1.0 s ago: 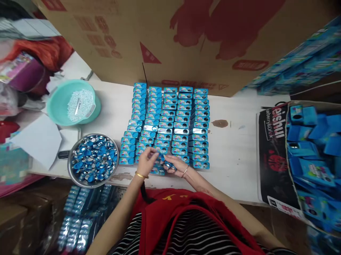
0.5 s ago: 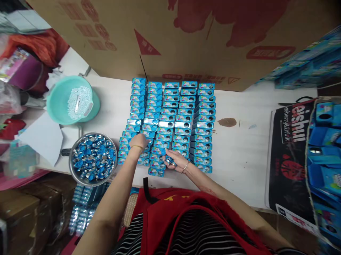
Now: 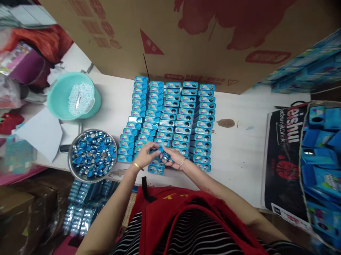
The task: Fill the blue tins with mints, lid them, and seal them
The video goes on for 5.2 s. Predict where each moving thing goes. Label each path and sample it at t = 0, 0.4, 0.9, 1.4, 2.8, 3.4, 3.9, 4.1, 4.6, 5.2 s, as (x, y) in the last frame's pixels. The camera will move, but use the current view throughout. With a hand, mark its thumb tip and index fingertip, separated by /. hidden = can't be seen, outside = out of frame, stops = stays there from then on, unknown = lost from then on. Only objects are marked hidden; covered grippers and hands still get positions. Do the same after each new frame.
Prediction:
handful of blue and silver round lids: (166, 157) (167, 164) (166, 160) (165, 162) (164, 173) (163, 171) (172, 182) (178, 183) (178, 182) (182, 177)
left hand: (160, 150)/(159, 148) (144, 147)/(145, 146) (147, 144)/(145, 146) (160, 157)/(160, 154) (147, 162)/(148, 163) (147, 159)/(143, 162) (164, 175)/(165, 176) (161, 172)/(159, 178) (163, 170)/(160, 174) (163, 163)/(161, 163)
right hand: (161, 145)/(161, 152) (160, 157)/(162, 157) (162, 149)/(163, 155) (161, 147)/(161, 157) (158, 159)/(157, 167) (159, 157)/(157, 172) (166, 168)/(167, 181) (171, 168)/(171, 182) (171, 166)/(171, 182) (176, 169)/(171, 167)

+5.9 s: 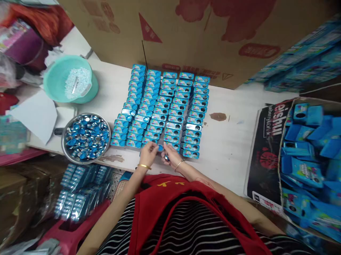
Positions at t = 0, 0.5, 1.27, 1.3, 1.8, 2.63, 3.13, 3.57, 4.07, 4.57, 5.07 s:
handful of blue and silver round lids: (166, 156) (168, 151) (166, 144) (166, 143) (167, 142) (164, 141) (170, 140) (168, 136) hidden hidden hidden
left hand: (156, 147)/(157, 148) (153, 140)/(151, 141) (158, 143)/(157, 143) (160, 144)/(159, 143) (156, 134)/(152, 135) (164, 139)/(164, 139) (159, 128)/(154, 129) (164, 137)/(166, 136) (160, 122)/(157, 122) (158, 123)/(154, 125) (80, 153)/(84, 158)
right hand: (162, 142)/(161, 147) (161, 147)/(164, 148) (160, 141)/(162, 141) (160, 140)/(162, 141) (161, 143)/(162, 140) (157, 142)/(161, 133) (171, 127)/(167, 135) (175, 122)/(163, 131) (172, 123)/(167, 126) (155, 127)/(156, 131) (87, 147)/(82, 131)

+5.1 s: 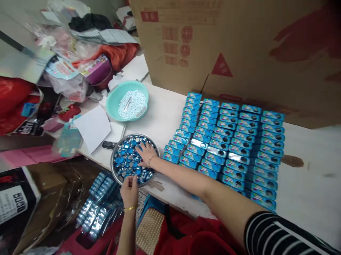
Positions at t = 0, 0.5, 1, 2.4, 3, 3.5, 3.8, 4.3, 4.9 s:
handful of blue and silver round lids: hidden hidden (143, 161) (225, 176) (259, 164) (252, 161) (252, 155) (252, 153) (263, 143)
left hand: (137, 175)/(137, 179) (141, 177)/(141, 182) (141, 168)/(137, 165) (208, 157)/(205, 158) (223, 144)/(219, 144) (254, 155)/(241, 155) (227, 138)/(222, 140) (239, 140)/(231, 141) (227, 131)/(222, 132)
right hand: (139, 166)/(136, 148) (137, 160)/(134, 158) (138, 153)/(136, 156) (220, 163)/(214, 165) (254, 161)/(247, 156) (246, 160)/(242, 150) (245, 154)/(243, 147) (247, 152)/(247, 140) (257, 137)/(253, 136)

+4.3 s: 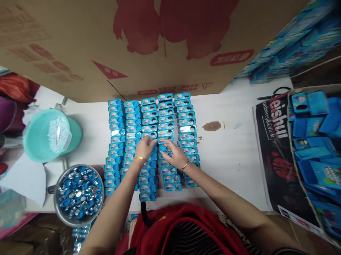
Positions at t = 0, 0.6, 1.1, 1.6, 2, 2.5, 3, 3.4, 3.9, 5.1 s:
handful of blue and silver round lids: (166, 150) (170, 138) (165, 135) (165, 137) (169, 131) (166, 129) (170, 132) (171, 135) (167, 135) (166, 124)
left hand: (158, 141)/(155, 143) (152, 133)/(149, 136) (164, 136)/(160, 136) (151, 125)/(150, 130) (154, 128)/(149, 132) (161, 127)/(158, 127) (153, 120)/(147, 121) (161, 123)/(158, 120) (163, 129)/(164, 127) (152, 107)/(151, 108)
right hand: (162, 151)/(160, 140) (164, 136)/(164, 135) (162, 130)/(163, 135) (160, 130)/(160, 130) (162, 129)/(162, 132) (162, 128)/(162, 130) (168, 119)/(162, 121) (168, 122)/(163, 121) (163, 125)/(160, 121) (162, 113)/(159, 117)

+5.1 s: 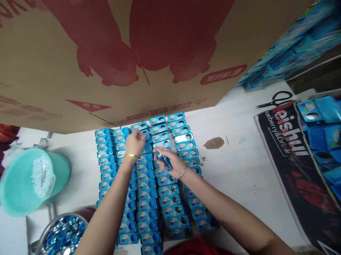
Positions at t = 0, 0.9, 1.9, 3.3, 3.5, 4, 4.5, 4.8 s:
handful of blue and silver round lids: (165, 161) (163, 153) (163, 146) (175, 140) (177, 142) (178, 146) (182, 150) (184, 153)
left hand: (147, 136)/(146, 138) (162, 145)/(159, 147) (144, 127)/(137, 127) (171, 133)/(169, 133) (163, 126)/(161, 127) (164, 127)/(160, 127) (166, 133)/(165, 134) (164, 134)/(158, 136)
right hand: (158, 149)/(156, 151) (159, 140)/(161, 146) (161, 133)/(160, 140) (175, 126)/(174, 134) (178, 129)/(173, 134) (181, 131)/(172, 132) (184, 134)/(176, 142) (186, 135)/(177, 145)

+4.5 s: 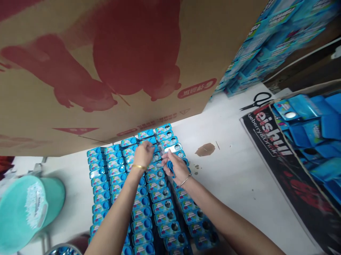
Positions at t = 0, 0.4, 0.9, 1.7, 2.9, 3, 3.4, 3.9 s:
handful of blue and silver round lids: (170, 166) (172, 168) (169, 174) (173, 186) hidden hidden hidden hidden
left hand: (155, 148)/(155, 149) (155, 148)/(149, 151) (163, 166)/(164, 167) (172, 182)/(173, 181) (182, 207)/(184, 204) (181, 208)/(184, 204) (159, 174)/(157, 176) (164, 176)/(159, 177)
right hand: (169, 149)/(164, 157) (171, 150)/(165, 159) (171, 157)/(164, 165) (173, 166)/(166, 174) (186, 171)/(170, 180) (186, 170)/(170, 180) (196, 173)/(183, 174) (178, 189)/(175, 191)

